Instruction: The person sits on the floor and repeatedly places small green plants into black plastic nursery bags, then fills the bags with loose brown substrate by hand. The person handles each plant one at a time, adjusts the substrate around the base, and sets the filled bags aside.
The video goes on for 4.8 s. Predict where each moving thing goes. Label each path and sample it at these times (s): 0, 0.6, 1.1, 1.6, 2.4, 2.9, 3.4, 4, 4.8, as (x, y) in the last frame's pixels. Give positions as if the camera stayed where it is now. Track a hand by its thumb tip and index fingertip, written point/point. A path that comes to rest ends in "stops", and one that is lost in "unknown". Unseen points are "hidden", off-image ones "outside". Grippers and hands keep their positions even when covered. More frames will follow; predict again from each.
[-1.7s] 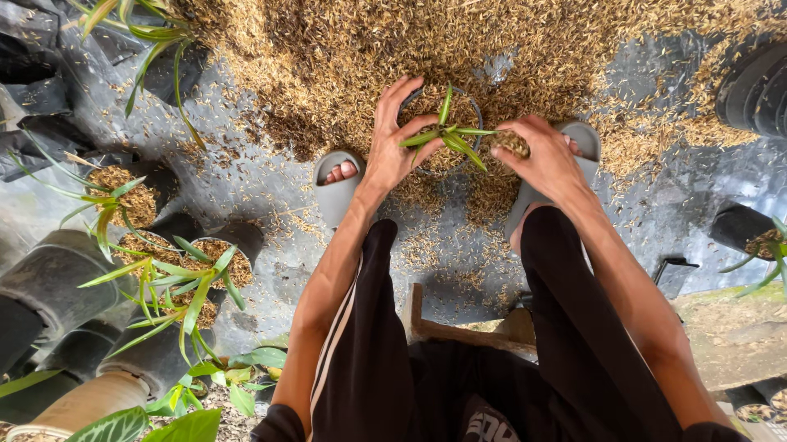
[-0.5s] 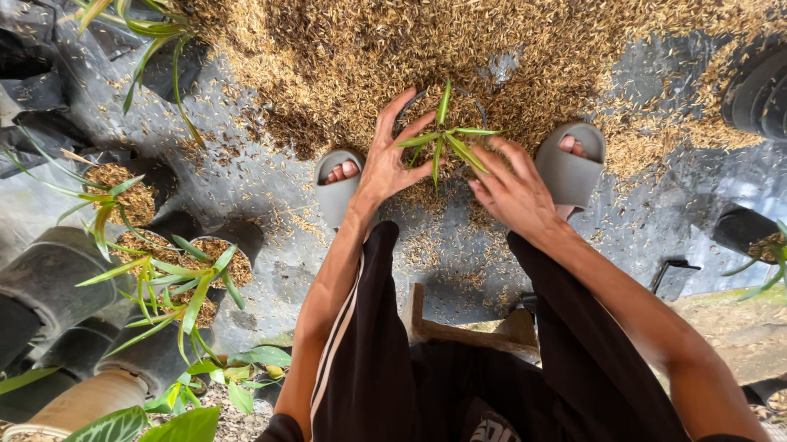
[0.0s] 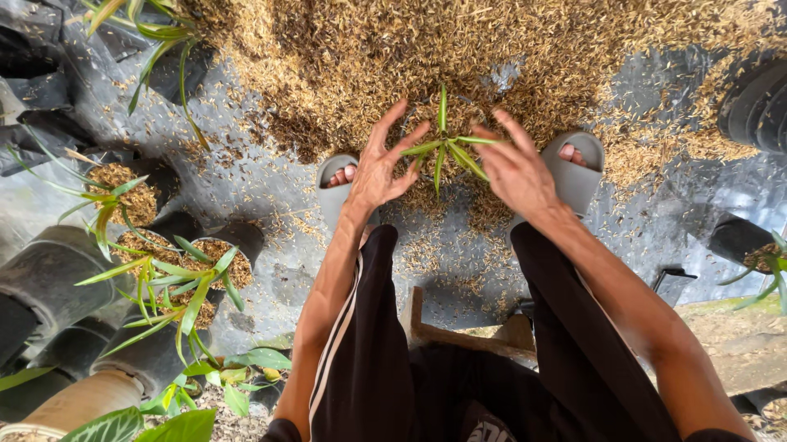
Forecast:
small light-green plant: (443, 140) (443, 140) (448, 138) (333, 141) (202, 180) stops
black plastic pot: (443, 138) (445, 137) (449, 134) (340, 133) (206, 177) stops
plant with long striped leaves: (187, 33) (187, 33) (187, 33) (187, 33) (187, 33) (187, 33) (177, 37) (358, 78) (447, 117)
black plastic pot: hidden hidden hidden hidden hidden hidden outside outside (501, 171)
left hand: (418, 160)/(424, 122) (415, 141)/(407, 118) (417, 127)/(412, 113) (298, 163)/(294, 148) (226, 199)/(236, 198) (225, 18)/(207, 7) (199, 25)/(184, 22) (408, 78)/(392, 68) (472, 136)/(481, 113)
right hand: (485, 154)/(471, 134) (479, 131)/(452, 118) (489, 87)/(485, 68) (488, 117)/(473, 107) (477, 137)/(466, 128) (542, 133)/(546, 115) outside outside (490, 231)/(513, 120)

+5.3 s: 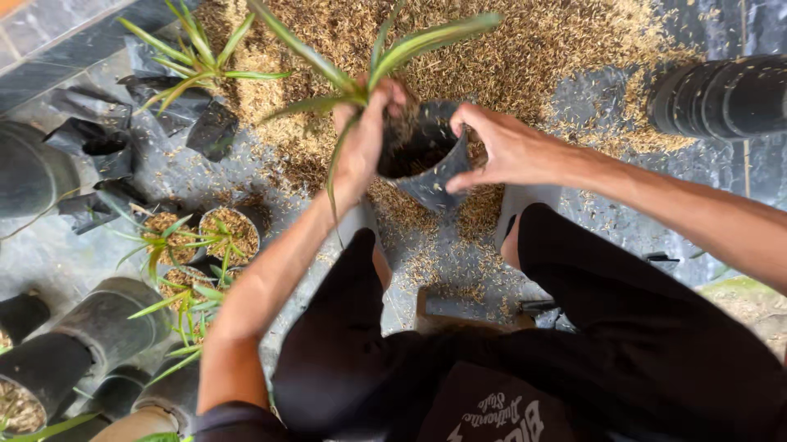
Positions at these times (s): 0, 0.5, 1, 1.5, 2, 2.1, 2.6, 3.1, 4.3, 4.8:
plant with long striped leaves: (363, 98) (362, 83) (371, 122) (392, 121) (360, 128) (350, 122) (350, 134) (355, 136) (438, 139) (438, 157)
black plastic pot: (424, 153) (471, 240) (445, 129) (434, 139) stops
left hand: (387, 88)/(399, 99) (398, 80)/(398, 88) (389, 114)/(390, 112) (407, 117)/(404, 107) (378, 127)/(372, 118) (368, 124)/(361, 115) (366, 133)/(352, 124) (368, 136)/(355, 127) (435, 145)/(440, 136) (420, 153)/(433, 152)
right hand: (456, 190)/(461, 144) (474, 236)/(475, 223) (457, 123)/(461, 117) (455, 169)/(457, 150) (464, 112)/(473, 98) (458, 142)/(465, 133) (389, 48)/(383, 6) (425, 153)/(415, 125) (470, 164)/(470, 117) (440, 123)/(436, 104)

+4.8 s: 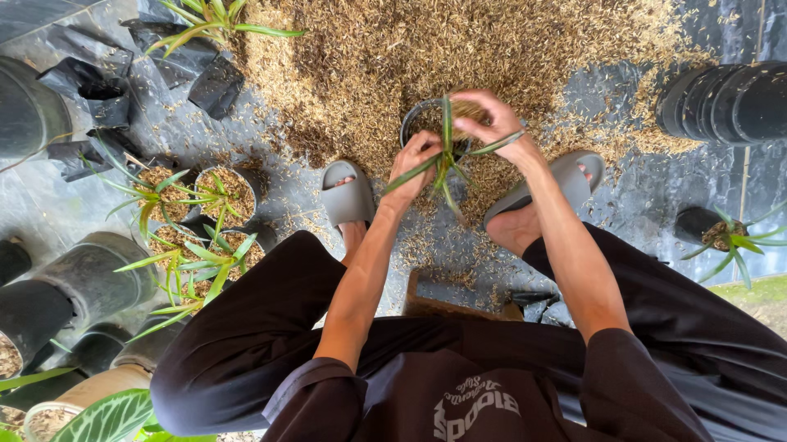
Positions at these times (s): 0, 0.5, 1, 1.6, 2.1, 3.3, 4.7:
plant with long striped leaves: (448, 157) (447, 150) (447, 147) (446, 135) (439, 120) (441, 130) (443, 126)
left hand: (429, 151)/(442, 151) (442, 150)/(442, 144) (444, 150)/(439, 142) (445, 145)/(441, 131) (440, 128)/(434, 122) (444, 135)/(439, 128) (443, 135)/(439, 124)
right hand: (455, 124)/(452, 103) (439, 83)/(437, 40) (452, 131)/(434, 94) (504, 116)/(465, 82) (491, 138)/(513, 106) (539, 83)/(556, 60) (475, 154)/(473, 133)

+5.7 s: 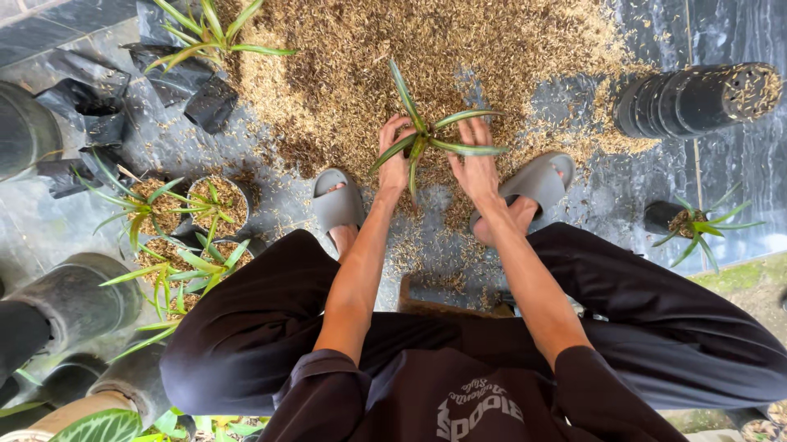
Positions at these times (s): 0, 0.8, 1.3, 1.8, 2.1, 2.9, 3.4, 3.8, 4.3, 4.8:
left hand: (422, 146)/(423, 133) (424, 146)/(423, 131) (414, 146)/(422, 125) (398, 143)/(388, 127) (424, 174)/(420, 171) (431, 157)/(413, 118) (428, 145)/(410, 123) (431, 146)/(420, 129) (408, 142)/(401, 111) (421, 148)/(425, 130)
right hand: (452, 153)/(459, 126) (433, 181)/(439, 152) (469, 139)/(463, 111) (454, 130)/(468, 104) (460, 119)/(458, 98) (469, 172)/(463, 155) (449, 166)/(469, 130) (437, 184)/(441, 151) (452, 165)/(450, 143) (460, 148)/(445, 138)

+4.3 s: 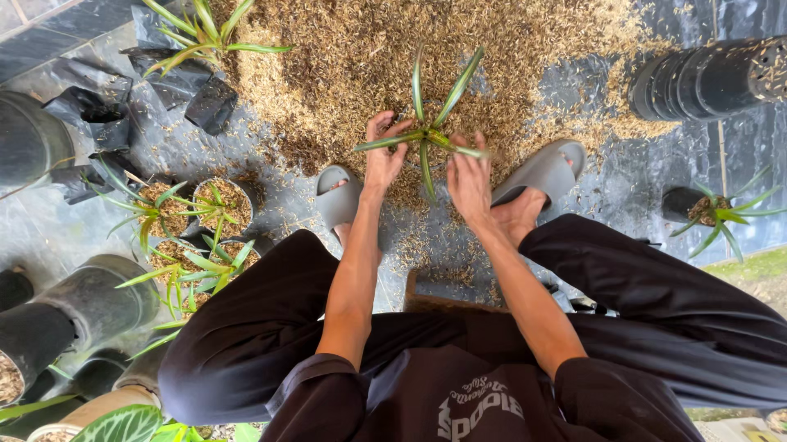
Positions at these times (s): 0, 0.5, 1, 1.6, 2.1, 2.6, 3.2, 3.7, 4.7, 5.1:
plant with long striped leaves: (427, 133) (427, 137) (425, 143) (424, 137) (409, 110) (126, 199) (251, 378) (213, 345) hidden hidden
black plastic pot: (428, 136) (428, 140) (428, 146) (426, 138) (411, 115) (139, 201) (257, 368) (220, 341) hidden hidden
left hand: (404, 141)/(394, 110) (418, 146)/(421, 128) (416, 159)/(397, 120) (401, 149)/(394, 137) (379, 120)/(384, 113) (66, 237)/(86, 226) (266, 392)/(266, 390) (229, 350)/(229, 337) (343, 87)/(345, 60) (374, 184)/(379, 167)
right hand: (449, 163)/(447, 140) (457, 144)/(442, 135) (445, 155)/(470, 118) (460, 142)/(467, 114) (494, 111)/(484, 99) (455, 155)/(454, 150) (428, 189)/(426, 181) (466, 177)/(465, 168) (743, 278)/(748, 273) outside

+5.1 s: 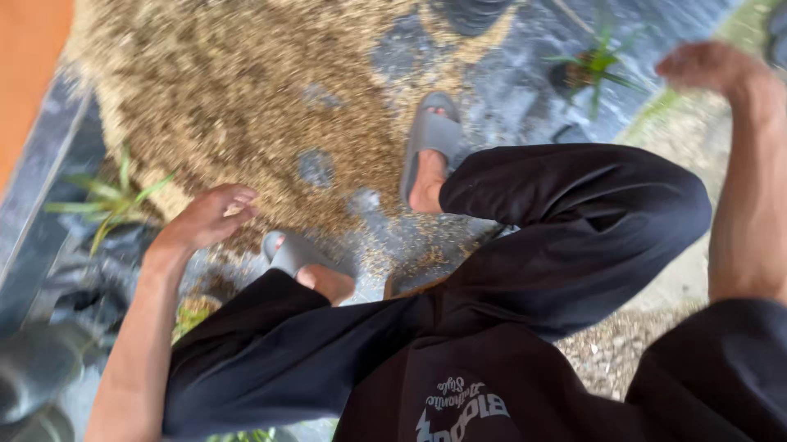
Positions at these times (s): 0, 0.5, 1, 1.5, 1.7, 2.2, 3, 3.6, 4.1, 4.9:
black plastic pot: (305, 20) (305, 20) (305, 20) (305, 20) outside (226, 14) (331, 230) (282, 167) (298, 167) (289, 170)
left hand: (255, 214)/(255, 198) (172, 262)/(174, 262) (165, 260)/(145, 251) (132, 278)/(119, 271) (127, 256)/(117, 248) (230, 128)/(201, 84) (321, 250)/(316, 244) (289, 185)/(287, 181) (292, 186)/(289, 181) (144, 202)/(130, 204)
right hand: (669, 71)/(673, 53) (425, 119)/(428, 91) (376, 112)/(378, 75) outside outside outside (332, 168)/(349, 118) (309, 112)/(303, 84) (328, 183)/(312, 179) (316, 137)/(312, 133)

